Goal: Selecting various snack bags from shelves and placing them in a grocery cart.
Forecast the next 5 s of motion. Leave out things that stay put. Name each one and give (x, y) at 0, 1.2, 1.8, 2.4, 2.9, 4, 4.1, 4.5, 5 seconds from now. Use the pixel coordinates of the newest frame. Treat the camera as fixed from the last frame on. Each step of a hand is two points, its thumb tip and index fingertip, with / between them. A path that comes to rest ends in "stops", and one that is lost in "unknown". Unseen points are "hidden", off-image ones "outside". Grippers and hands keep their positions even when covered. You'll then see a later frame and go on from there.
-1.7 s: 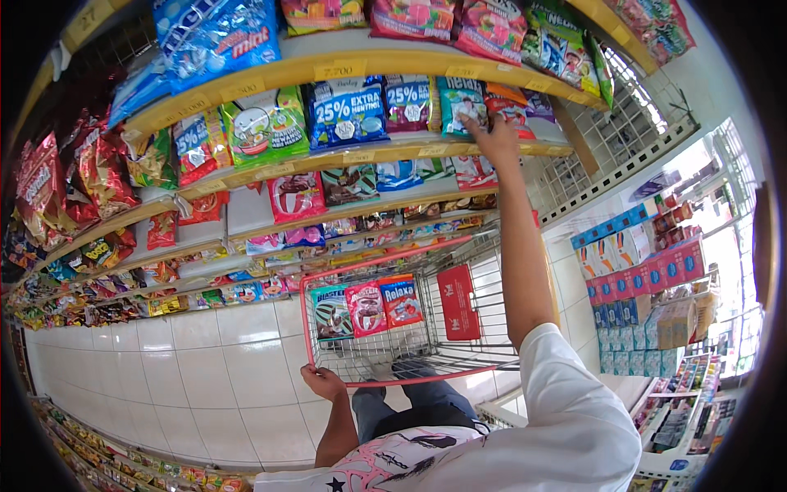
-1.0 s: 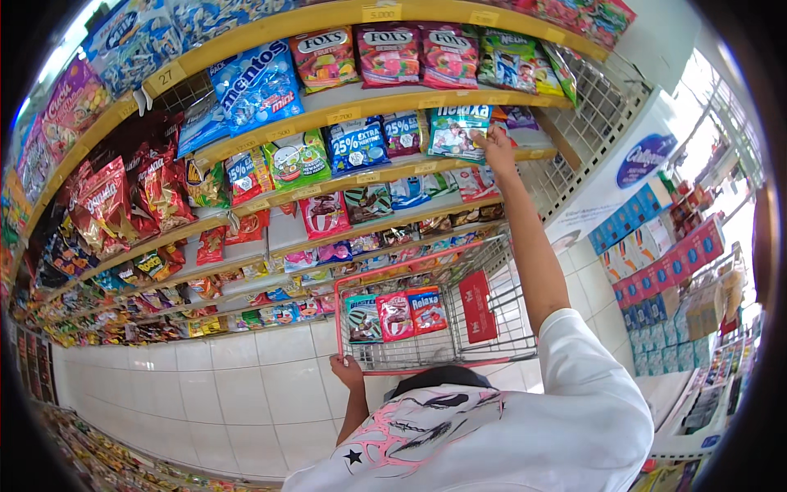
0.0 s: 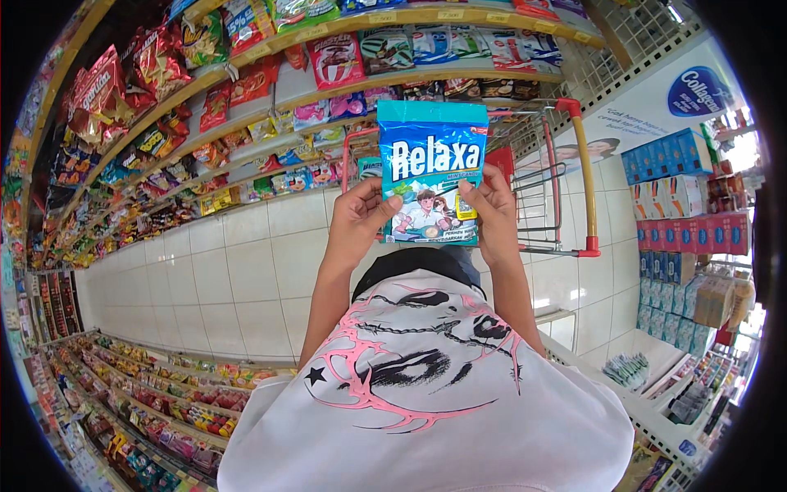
teal Relaxa candy bag: (432, 172) (413, 176) (403, 186) (484, 186) (471, 175) (478, 172) stops
left hand: (400, 199)/(398, 186) (383, 206)/(378, 198) (385, 209)/(380, 203) (352, 286)/(354, 291) (365, 381)/(366, 384) (356, 289)/(360, 289) (359, 276)/(362, 276) (358, 290)/(359, 287) (357, 303)/(359, 299)
right hand: (466, 184)/(466, 165) (449, 186)/(449, 167) (432, 213)/(436, 187) (488, 197)/(494, 189) (473, 188)/(479, 182) (502, 144)/(498, 159) (515, 110)/(507, 124) outside outside

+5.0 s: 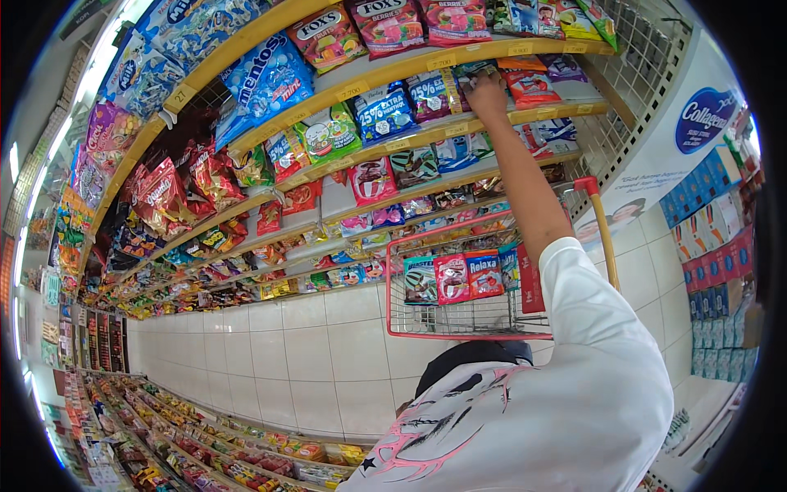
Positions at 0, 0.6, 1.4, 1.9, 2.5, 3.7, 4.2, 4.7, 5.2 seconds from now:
teal Relaxa candy bag: (475, 79) (474, 82) (497, 79) (515, 180) (449, 285) (417, 323) (409, 317) (423, 314) (477, 243)
left hand: (403, 390)/(405, 387) (396, 377)/(399, 376) (394, 374)/(400, 373) (390, 308)/(397, 306) (434, 295)/(433, 281) (378, 290)/(388, 301) (371, 290)/(382, 301) (381, 286)/(390, 297) (427, 307)/(436, 305)
right hand: (468, 85)/(482, 77) (472, 84)/(488, 75) (494, 65)/(502, 62) (529, 192)/(527, 180) (482, 293)/(476, 282) (456, 327)/(449, 317) (456, 322)/(452, 302) (469, 319)/(467, 301) (511, 247)/(507, 231)

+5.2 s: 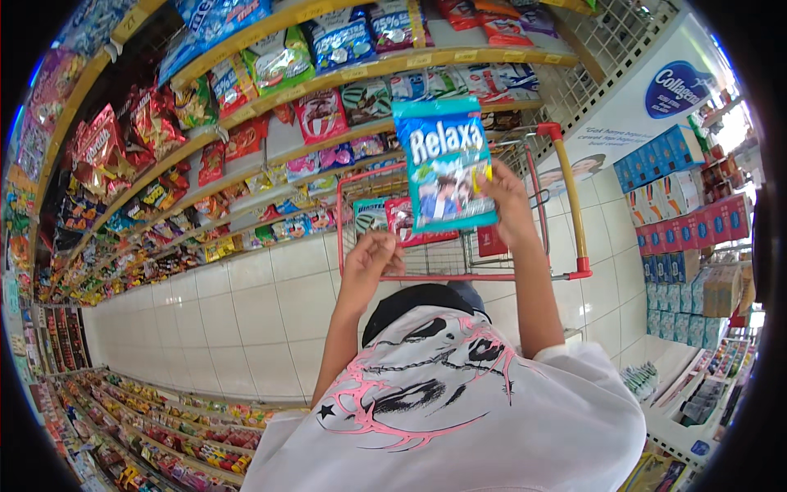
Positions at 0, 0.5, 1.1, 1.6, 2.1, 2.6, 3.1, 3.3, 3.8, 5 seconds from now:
teal Relaxa candy bag: (445, 165) (457, 26) (447, 27) (454, 21) stops
purple KIS mint grape bag: (400, 25) (400, 25) (400, 25) (398, 24) (467, 74) (461, 205) (413, 262) (401, 274) (375, 294) (364, 308)
left hand: (387, 241)/(396, 240) (386, 294)/(388, 294) (394, 293)/(395, 294) (390, 301)/(390, 301) (403, 247)/(406, 240) (435, 229)/(426, 212) (392, 281)/(389, 262) (377, 286)/(377, 267) (330, 241)/(339, 241) (370, 226)/(377, 226)
right hand: (478, 177)/(472, 161) (471, 15)/(469, 11) (453, 13)/(460, 11) (395, 10)/(399, 3) (479, 78)/(474, 71) (491, 203)/(487, 187) (455, 265)/(452, 241) (439, 291)/(436, 261) (421, 309)/(419, 278) (417, 317)/(413, 289)

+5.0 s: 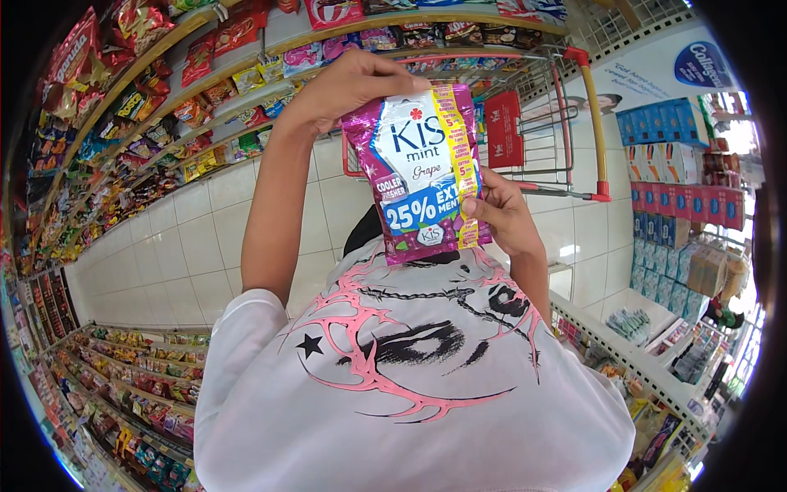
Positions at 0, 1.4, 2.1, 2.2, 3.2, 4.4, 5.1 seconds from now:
purple KIS mint grape bag: (419, 173) (473, 125) (477, 123) (476, 123) (472, 116) stops
blue KIS mint barley bag: outside outside outside outside outside (453, 55) (423, 118)
left hand: (419, 84)/(421, 90) (345, 190)/(336, 188) (351, 180)/(345, 180) (351, 181)/(344, 181) (351, 189)/(345, 185) (371, 145)/(353, 148) (405, 138)/(392, 118)
right hand: (465, 202)/(455, 171) (479, 131)/(485, 126) (476, 140)/(479, 123) (476, 140)/(478, 123) outside (480, 68)/(476, 45) (460, 128)/(450, 115)

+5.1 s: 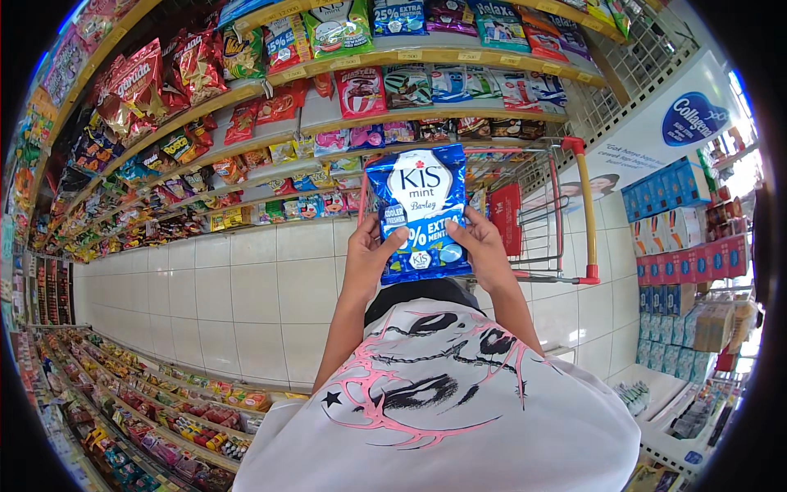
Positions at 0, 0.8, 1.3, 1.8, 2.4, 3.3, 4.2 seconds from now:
blue KIS mint barley bag: (421, 214) (414, 219) (409, 217) (417, 225) (438, 222) (387, 212) (388, 208)
left hand: (404, 230)/(396, 212) (396, 242)/(391, 221) (392, 240)/(385, 222) (372, 247)/(372, 239) (342, 351)/(342, 350) (362, 393)/(362, 395) (355, 383)/(358, 386)
right hand: (450, 223)/(444, 211) (451, 221)/(441, 218) (448, 222)/(442, 216) (435, 239)/(436, 224) (437, 227)/(442, 222) (388, 226)/(403, 210) (397, 221)/(404, 208)

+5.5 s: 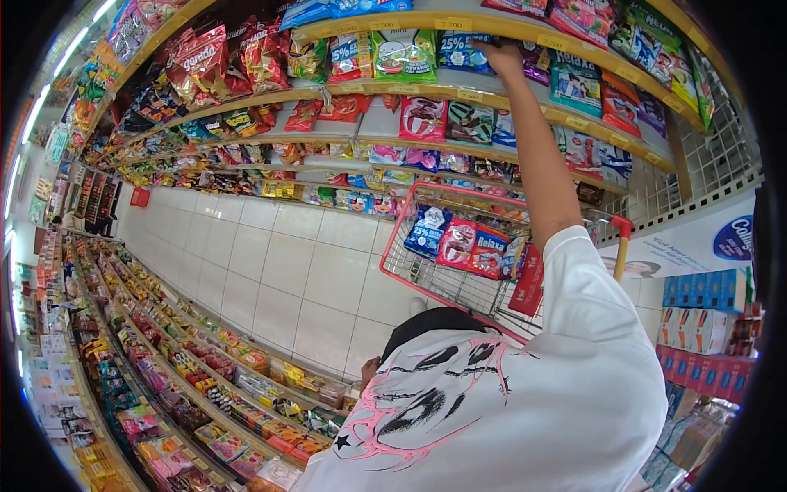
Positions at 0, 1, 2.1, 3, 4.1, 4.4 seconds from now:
blue KIS mint barley bag: (466, 50) (460, 239) (424, 257) (425, 245) (435, 237) (434, 238)
left hand: (376, 357)/(379, 358) (431, 269)/(436, 257) (379, 281)/(387, 271) (371, 279)/(378, 258) (331, 384)/(332, 386) (331, 408)/(333, 407)
right hand: (477, 47)/(496, 46) (475, 270)/(476, 255) (436, 279)/(435, 270) (419, 292)/(431, 273) (437, 243)/(442, 241) (432, 246)/(437, 246)

